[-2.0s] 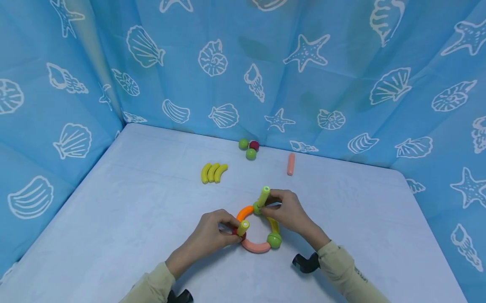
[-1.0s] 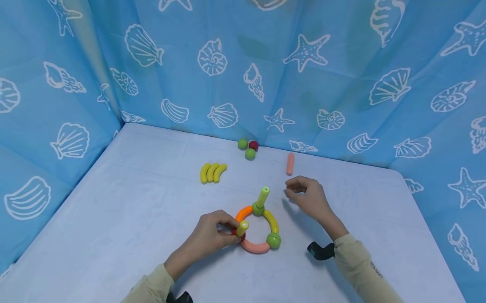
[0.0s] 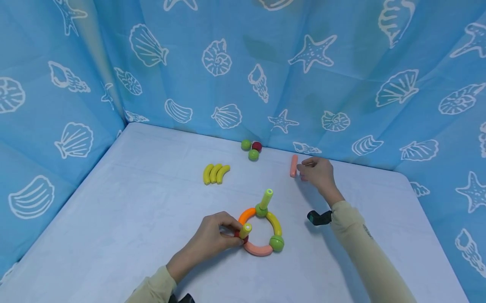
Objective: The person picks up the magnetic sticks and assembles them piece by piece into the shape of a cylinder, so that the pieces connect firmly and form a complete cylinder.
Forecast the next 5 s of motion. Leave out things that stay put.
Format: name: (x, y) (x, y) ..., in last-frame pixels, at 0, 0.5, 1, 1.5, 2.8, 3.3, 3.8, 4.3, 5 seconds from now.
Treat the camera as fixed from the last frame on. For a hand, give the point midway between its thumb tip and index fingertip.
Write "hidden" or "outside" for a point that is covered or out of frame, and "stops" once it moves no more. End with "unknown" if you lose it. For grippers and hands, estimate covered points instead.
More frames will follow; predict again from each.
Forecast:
pink straight magnetic stick: (294, 165) (294, 165) (293, 166) (293, 166) (296, 178) (297, 187) (294, 199) (291, 213) (287, 227)
right hand: (301, 165) (301, 160) (298, 161) (297, 163) (299, 173) (299, 181) (296, 193) (292, 206) (287, 222)

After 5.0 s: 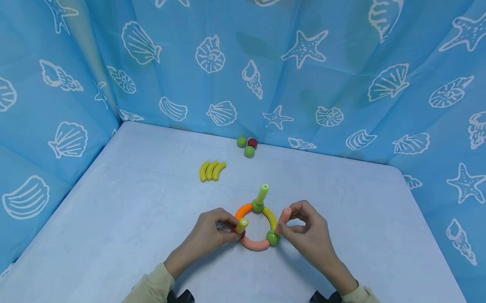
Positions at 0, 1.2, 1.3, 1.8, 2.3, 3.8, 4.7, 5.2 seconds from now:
pink straight magnetic stick: (283, 221) (280, 226) (280, 226) (280, 226) (280, 228) (274, 238) stops
right hand: (283, 216) (281, 223) (281, 223) (278, 223) (278, 226) (277, 237) (276, 198) (283, 174)

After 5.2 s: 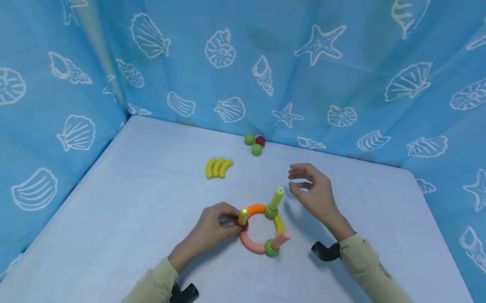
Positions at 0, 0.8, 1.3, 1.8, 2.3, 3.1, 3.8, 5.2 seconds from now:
green magnetic ball: (257, 150) (257, 150) (257, 150) (257, 150) (257, 148) (262, 148) (272, 152) (291, 171)
right hand: (291, 174) (276, 156) (269, 152) (262, 149) (257, 148) (260, 148) (271, 151) (288, 170)

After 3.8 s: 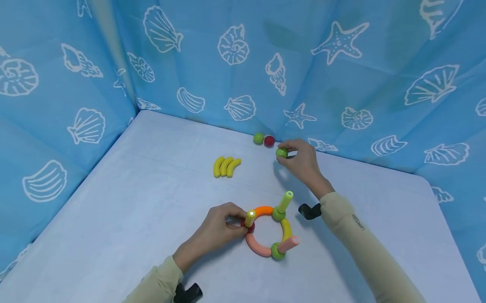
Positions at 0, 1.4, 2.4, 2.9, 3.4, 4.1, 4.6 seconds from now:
green magnetic ball: (282, 153) (300, 173) (301, 185) (299, 187) (293, 189) stops
right hand: (280, 152) (298, 173) (300, 185) (298, 187) (292, 189) stops

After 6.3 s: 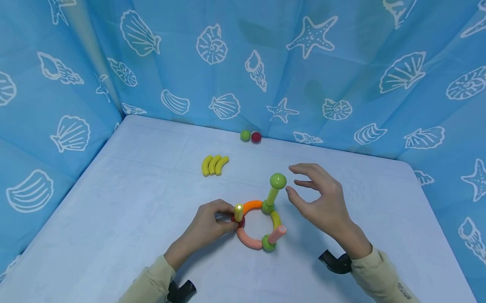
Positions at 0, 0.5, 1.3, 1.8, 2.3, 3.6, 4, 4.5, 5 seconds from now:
right hand: (290, 178) (298, 171) (292, 156) (285, 152) (280, 149) (267, 142) (263, 140) (259, 137) (257, 137)

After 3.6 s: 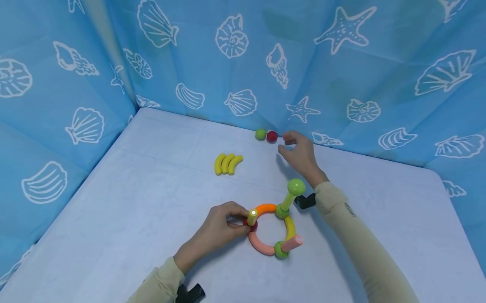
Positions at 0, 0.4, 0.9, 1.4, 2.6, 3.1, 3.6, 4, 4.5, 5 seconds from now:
red magnetic ball: (272, 136) (272, 136) (272, 136) (271, 136) (280, 139) (293, 142) (302, 151) (311, 158) (319, 172) (323, 183)
right hand: (283, 142) (279, 140) (275, 137) (272, 136) (279, 140) (291, 143) (300, 151) (306, 158) (314, 172) (318, 183)

